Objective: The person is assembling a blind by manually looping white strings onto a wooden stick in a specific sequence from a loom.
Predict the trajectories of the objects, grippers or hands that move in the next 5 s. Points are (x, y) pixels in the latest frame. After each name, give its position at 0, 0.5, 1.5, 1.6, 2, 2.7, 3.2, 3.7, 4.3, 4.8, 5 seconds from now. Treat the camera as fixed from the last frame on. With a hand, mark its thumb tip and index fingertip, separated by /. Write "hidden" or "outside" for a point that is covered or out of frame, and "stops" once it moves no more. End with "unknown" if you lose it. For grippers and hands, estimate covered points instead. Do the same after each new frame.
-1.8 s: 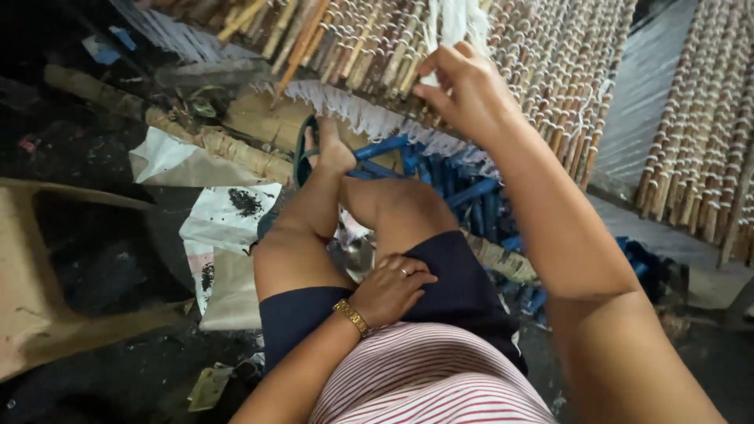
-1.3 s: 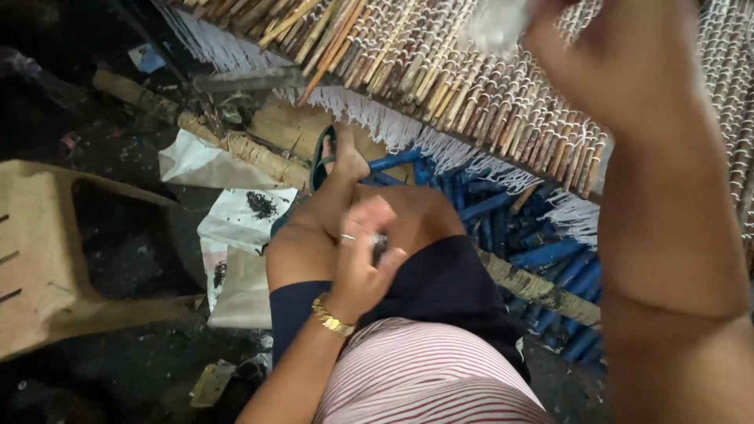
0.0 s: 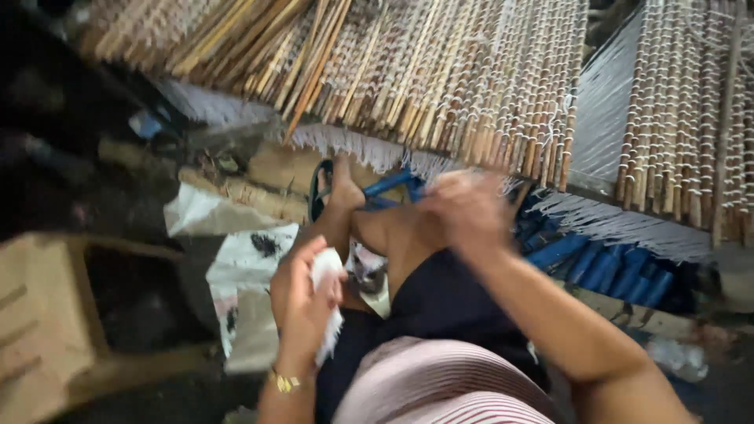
bundle of white strings: (328, 294) (290, 202) (317, 207) (324, 212) (325, 217) (347, 239) (461, 253) (475, 264) (455, 259) (459, 250) (467, 243)
long pointed wooden stick: hidden (461, 169) (484, 210) (487, 212) (473, 222) (438, 213) (398, 224) (408, 227) (349, 222) (362, 208) (342, 217)
left hand: (327, 267)/(323, 242) (266, 183)/(266, 169) (307, 192)/(295, 170) (311, 196)/(299, 170) (302, 207)/(320, 187) (231, 228)/(242, 211) (313, 230)/(310, 195) (387, 238)/(396, 213) (402, 255)/(404, 227) (421, 243)/(432, 239) (442, 248)/(451, 239)
right hand: (454, 189)/(457, 194) (629, 238)/(631, 235) (624, 254)/(627, 250) (625, 255)/(624, 250) (610, 257)/(597, 255) (579, 243)/(574, 240) (549, 248)/(537, 236) (513, 233)/(493, 216) (477, 238)/(470, 229) (490, 228)/(475, 219) (465, 245)/(468, 229)

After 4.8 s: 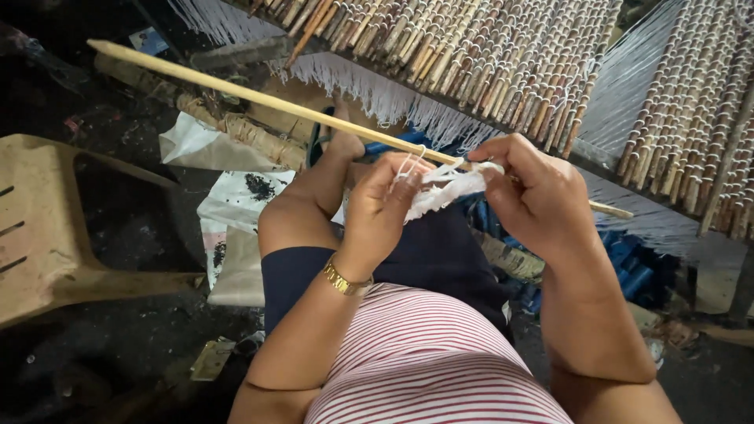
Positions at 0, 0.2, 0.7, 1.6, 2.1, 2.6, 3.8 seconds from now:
long pointed wooden stick: (363, 132) (341, 138) (359, 126) (369, 140) (359, 148) (387, 141) (362, 128)
left hand: (417, 174)/(429, 175) (437, 185)/(448, 179) (442, 187)/(424, 157) (404, 167)/(402, 142) (441, 185)/(440, 168) (351, 155)/(359, 154) (374, 155)/(384, 160)
right hand: (488, 169)/(475, 160) (460, 183)/(466, 170) (487, 151)/(479, 164) (464, 173)/(485, 169) (466, 167)/(468, 158) (486, 166)/(487, 159) (492, 170)/(466, 146)

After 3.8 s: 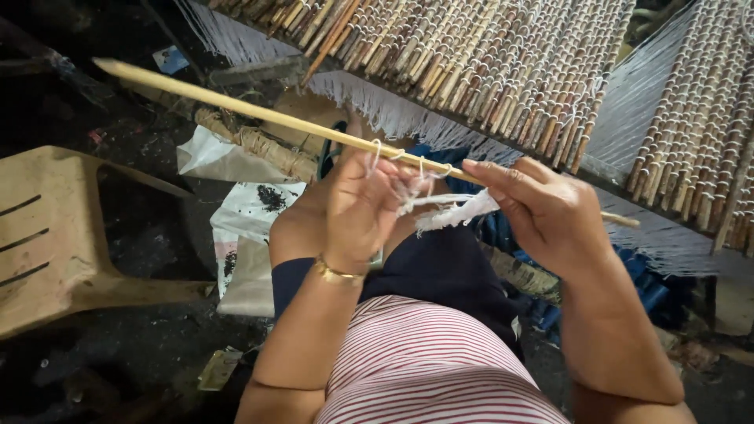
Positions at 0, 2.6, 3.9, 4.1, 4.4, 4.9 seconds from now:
bundle of white strings: (463, 210) (576, 177) (480, 209) (481, 207) (487, 200) (481, 213)
long pointed wooden stick: (371, 146) (480, 79) (338, 137) (325, 131) (321, 118) (322, 127)
left hand: (383, 172)/(392, 176) (429, 185)/(443, 191) (451, 192)/(459, 189) (456, 192)/(447, 176) (461, 194)/(471, 191) (410, 169)/(410, 169)
right hand: (497, 187)/(471, 163) (632, 133)/(632, 130) (500, 184)/(508, 183) (498, 183)/(507, 183) (515, 175)/(510, 172) (492, 182)/(515, 183)

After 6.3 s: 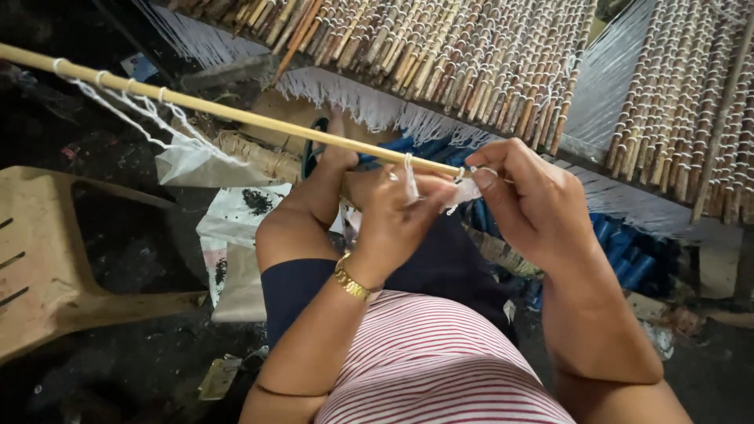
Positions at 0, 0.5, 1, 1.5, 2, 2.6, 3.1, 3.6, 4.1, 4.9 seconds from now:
bundle of white strings: (467, 188) (457, 196) (458, 201) (491, 194) (496, 186) (480, 197) (454, 208) (469, 198) (466, 204) (463, 211)
long pointed wooden stick: (289, 128) (297, 133) (295, 172) (297, 89) (318, 137) (304, 168) (288, 170) (279, 154) (289, 133) (298, 130)
left hand: (452, 190)/(456, 189) (314, 186)/(275, 173) (211, 406)/(247, 352) (316, 240)/(322, 243) (481, 207)/(474, 224) (481, 223)/(457, 218) (430, 191)/(434, 187) (466, 209)/(462, 204) (432, 185)/(430, 149) (431, 191)/(437, 186)
right hand: (483, 173)/(475, 164) (485, 177)/(484, 164) (493, 186)/(492, 177) (549, 175)/(544, 160) (514, 182)/(515, 166) (505, 183)/(489, 179) (488, 196)/(481, 191) (466, 194)/(477, 193) (508, 187)/(480, 172) (482, 183)/(487, 180)

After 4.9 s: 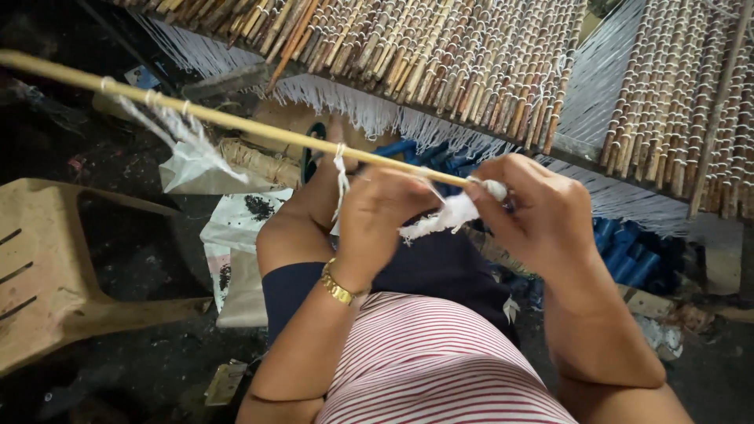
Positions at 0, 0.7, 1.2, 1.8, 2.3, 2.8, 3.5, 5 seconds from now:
bundle of white strings: (454, 212) (480, 197) (460, 211) (468, 203) (474, 201) (465, 203) (471, 200) (475, 201)
long pointed wooden stick: (289, 137) (287, 109) (297, 127) (296, 120) (308, 126) (307, 122) (353, 139) (350, 136)
left hand: (421, 193)/(427, 189) (424, 222)/(413, 174) (431, 185)/(433, 176) (419, 181)/(413, 173) (407, 189)/(417, 197) (413, 186)/(428, 185) (407, 245)/(420, 238) (418, 181)/(423, 159)
right hand: (471, 184)/(476, 182) (499, 176)/(498, 166) (483, 180)/(485, 176) (485, 181)/(487, 175) (487, 179)/(490, 174) (490, 177)/(490, 172) (488, 177)/(491, 175) (495, 176)/(498, 170)

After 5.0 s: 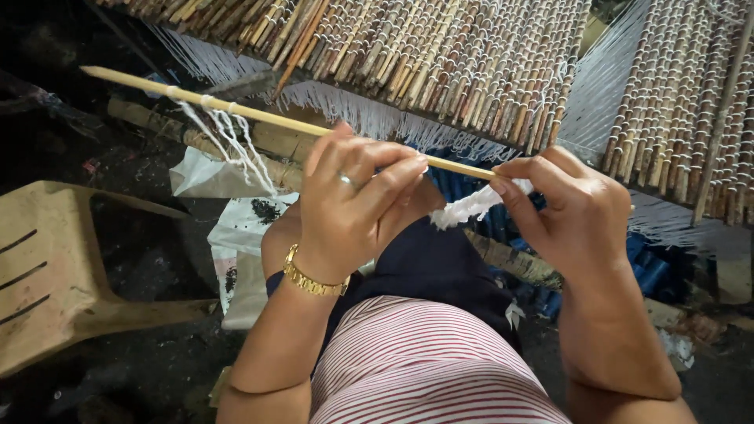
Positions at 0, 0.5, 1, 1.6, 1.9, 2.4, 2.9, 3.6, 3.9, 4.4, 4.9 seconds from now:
bundle of white strings: (476, 204) (504, 184) (490, 198) (478, 200) (490, 195) (479, 201) (466, 207) (473, 207) (486, 207) (528, 205) (520, 198)
long pointed wooden stick: (353, 140) (350, 83) (340, 123) (308, 132) (301, 131) (297, 128) (301, 143) (326, 145) (342, 146) (416, 154) (424, 140)
left hand: (418, 183)/(423, 162) (409, 262)/(408, 252) (422, 177)/(412, 131) (441, 191)/(449, 189) (461, 203)/(469, 200) (451, 199)/(465, 194) (411, 184)/(430, 185) (353, 170)/(372, 188) (250, 199)/(256, 200) (252, 170)/(244, 167) (275, 146)/(292, 166)
right hand: (496, 179)/(499, 174) (539, 153)/(549, 139) (526, 174)/(523, 163) (509, 181)/(493, 174) (471, 192)/(497, 184) (484, 179)/(501, 180) (473, 185)/(506, 194) (492, 182)/(515, 181) (518, 173)/(545, 182) (576, 171)/(600, 173) (567, 165)/(587, 169)

